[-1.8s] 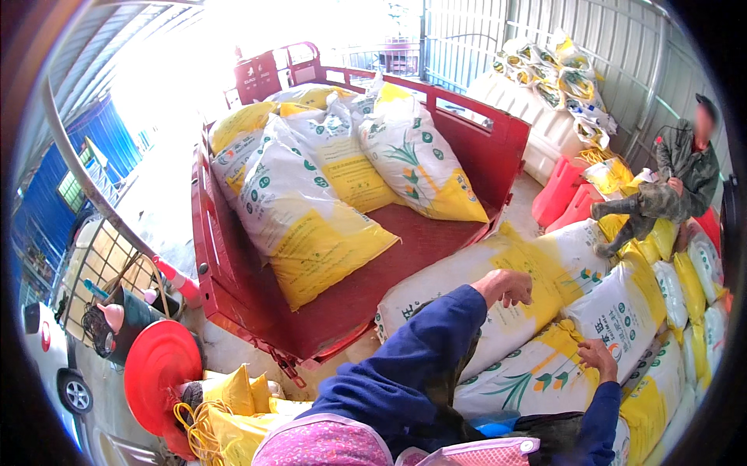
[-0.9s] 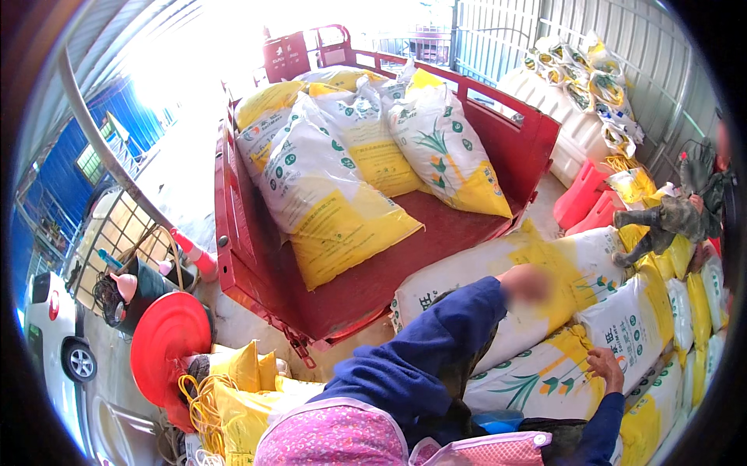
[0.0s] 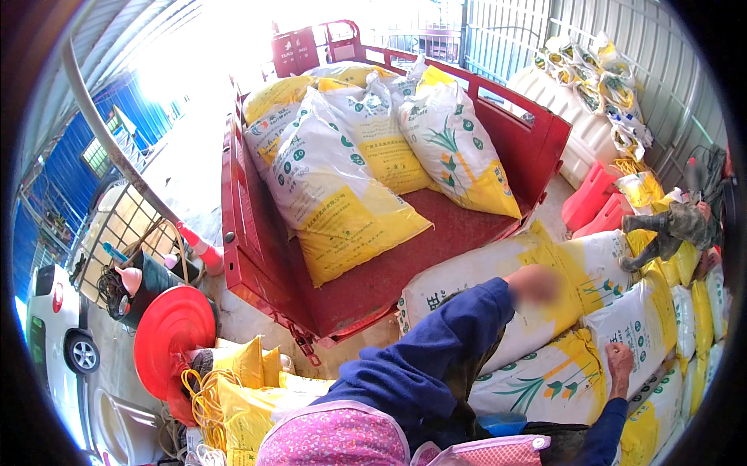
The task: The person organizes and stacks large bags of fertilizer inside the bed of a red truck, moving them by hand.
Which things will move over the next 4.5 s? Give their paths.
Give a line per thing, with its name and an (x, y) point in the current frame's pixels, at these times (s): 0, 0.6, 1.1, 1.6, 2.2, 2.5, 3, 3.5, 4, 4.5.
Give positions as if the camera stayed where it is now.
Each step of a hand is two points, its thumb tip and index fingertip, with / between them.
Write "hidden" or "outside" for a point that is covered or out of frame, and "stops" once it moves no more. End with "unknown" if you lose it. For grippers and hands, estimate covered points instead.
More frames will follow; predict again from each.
right hand: (609, 345)/(612, 348) (618, 335)/(614, 351) (622, 332)/(615, 349) (619, 338)/(616, 352) (606, 347)/(608, 345) (603, 340)/(604, 345) (604, 348)/(604, 348) (605, 340)/(599, 356) stops

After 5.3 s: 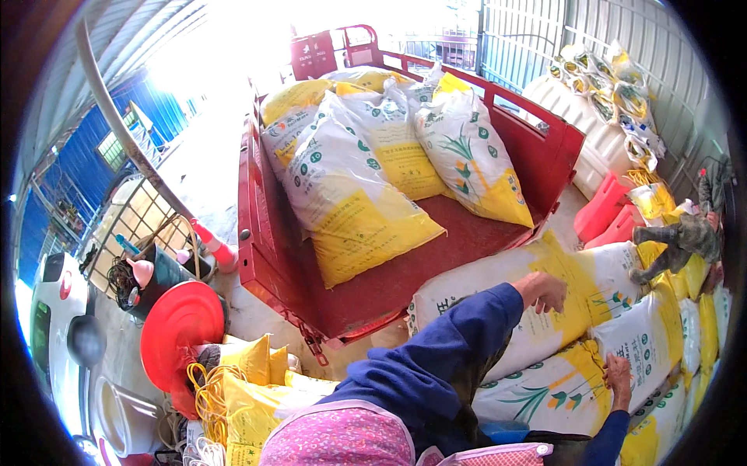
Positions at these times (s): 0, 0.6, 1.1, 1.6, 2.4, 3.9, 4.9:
right hand: (610, 352)/(605, 368) (610, 353)/(606, 368) (608, 354)/(603, 368) (608, 356)/(604, 370) (606, 355)/(604, 370) (607, 349)/(605, 359) (604, 359)/(606, 350)

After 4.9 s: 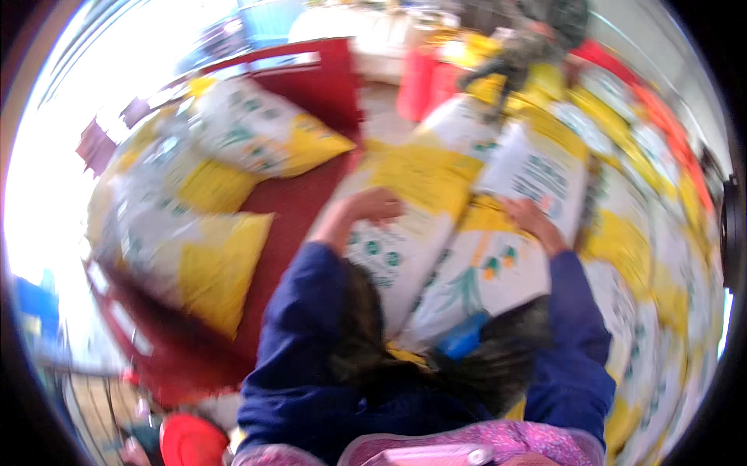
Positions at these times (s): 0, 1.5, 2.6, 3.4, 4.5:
right hand: (504, 215)/(500, 204) (518, 212)/(522, 211) (526, 209)/(524, 209) (520, 216)/(519, 214) (515, 221)/(511, 218)

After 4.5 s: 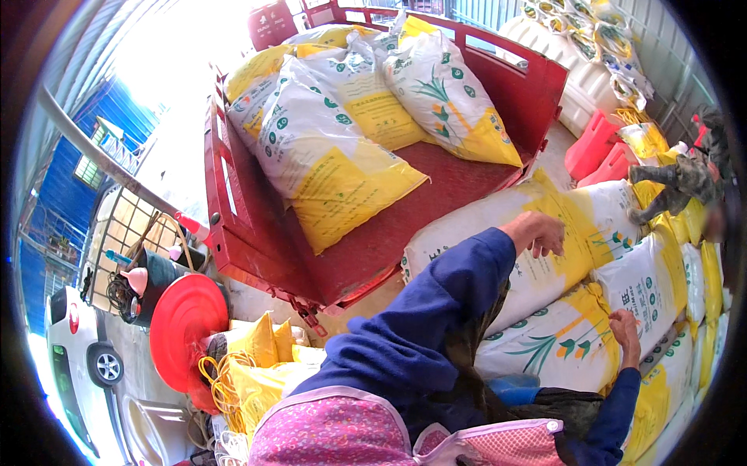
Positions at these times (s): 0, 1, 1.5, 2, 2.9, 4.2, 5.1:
right hand: (614, 322)/(612, 317) (601, 320)/(598, 316) (603, 324)/(598, 319) (607, 326)/(604, 319) (603, 322)/(602, 317) (612, 319)/(610, 320) (628, 299)/(617, 323)

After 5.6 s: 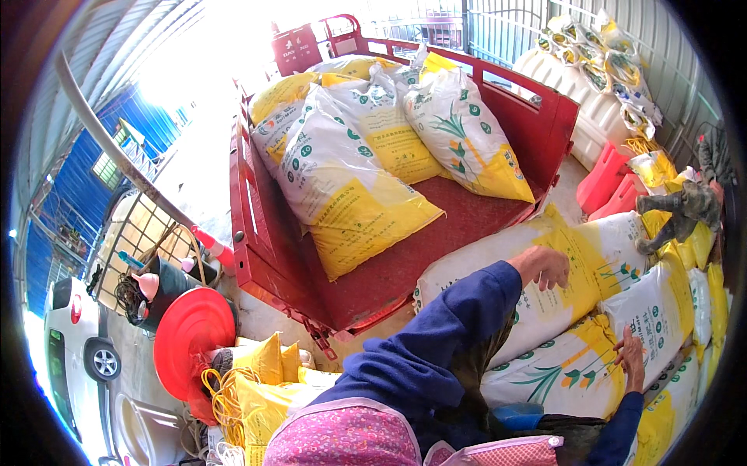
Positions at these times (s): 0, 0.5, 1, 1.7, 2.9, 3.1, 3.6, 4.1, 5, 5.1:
right hand: (629, 325)/(621, 350) (629, 328)/(618, 350) (627, 329)/(619, 351) (625, 330)/(616, 351) (620, 333)/(613, 353) stops

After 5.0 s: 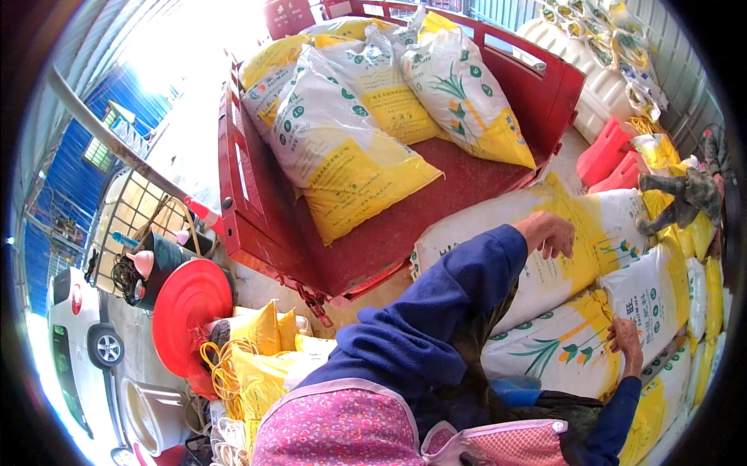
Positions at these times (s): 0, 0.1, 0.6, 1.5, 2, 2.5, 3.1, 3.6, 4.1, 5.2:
left hand: (569, 258)/(560, 256) (568, 258)/(560, 255) (570, 258)/(561, 254) (557, 248)/(553, 245) (557, 250)/(552, 247) (559, 253)/(554, 250) (577, 240)/(579, 235) (467, 217)/(472, 215) (472, 278)/(475, 262) (499, 242)/(511, 253)
right hand: (618, 315)/(611, 330) (617, 314)/(611, 329) (625, 310)/(624, 323) (604, 319)/(606, 327) (607, 319)/(607, 334) (605, 322)/(606, 325) (605, 320)/(606, 324) (612, 308)/(614, 309) (620, 325)/(617, 328) (617, 321)/(614, 325)

